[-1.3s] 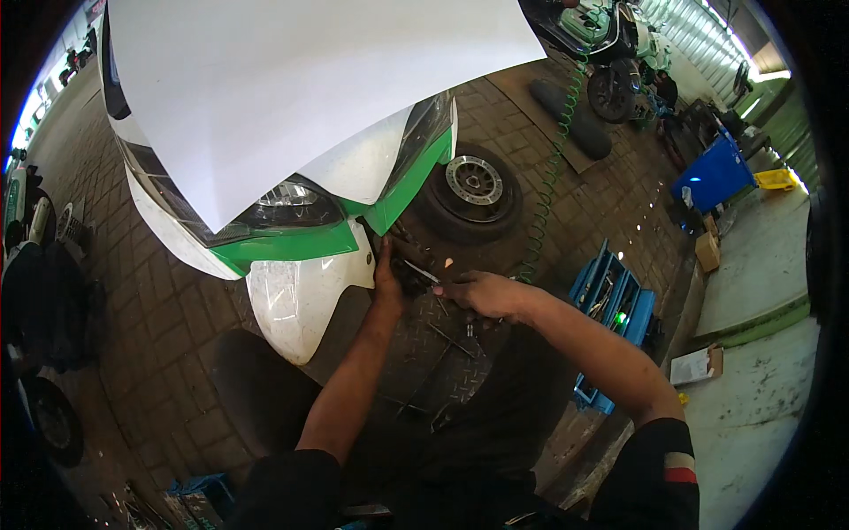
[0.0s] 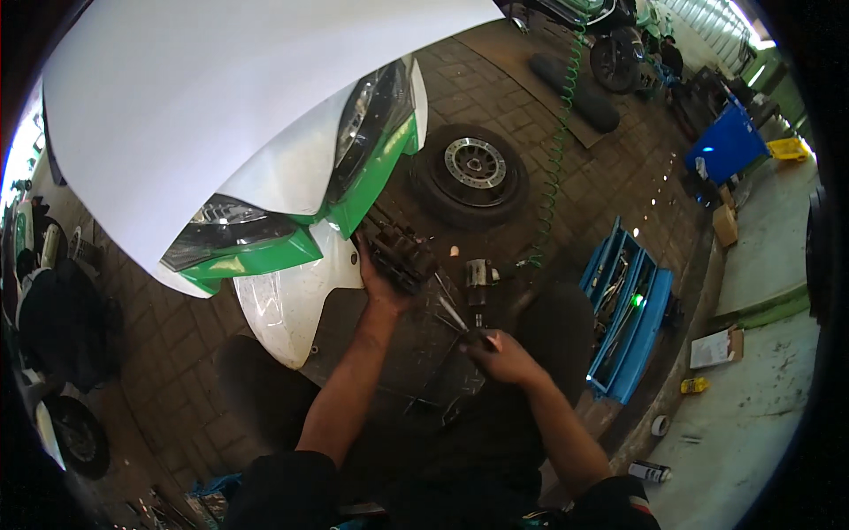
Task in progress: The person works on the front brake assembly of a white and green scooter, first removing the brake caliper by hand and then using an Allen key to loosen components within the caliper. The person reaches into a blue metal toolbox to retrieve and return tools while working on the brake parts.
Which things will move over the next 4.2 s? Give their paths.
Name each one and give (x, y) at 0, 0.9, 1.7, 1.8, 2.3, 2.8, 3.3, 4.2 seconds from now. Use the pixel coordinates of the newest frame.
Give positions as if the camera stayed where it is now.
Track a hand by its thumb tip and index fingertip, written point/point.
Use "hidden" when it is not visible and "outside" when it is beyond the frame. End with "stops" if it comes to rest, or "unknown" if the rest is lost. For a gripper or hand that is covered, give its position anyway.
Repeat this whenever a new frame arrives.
dark brake caliper: (402, 258) (378, 229) stops
screwdriver with dark handle: (464, 329) (418, 363) (410, 337) stops
left hand: (354, 237)/(404, 227) (396, 253)/(423, 248) (322, 280)/(310, 263) (320, 302)/(295, 275) (303, 318)/(260, 282) (295, 317)/(247, 286) (297, 325)/(252, 299) (309, 307)/(268, 280)
right hand: (465, 355)/(469, 344) (456, 373)/(456, 365) (438, 360)/(434, 338) (434, 359)/(427, 341) (440, 357)/(431, 343) (438, 373)/(430, 355) (655, 480)/(590, 495) (574, 509)/(553, 490)

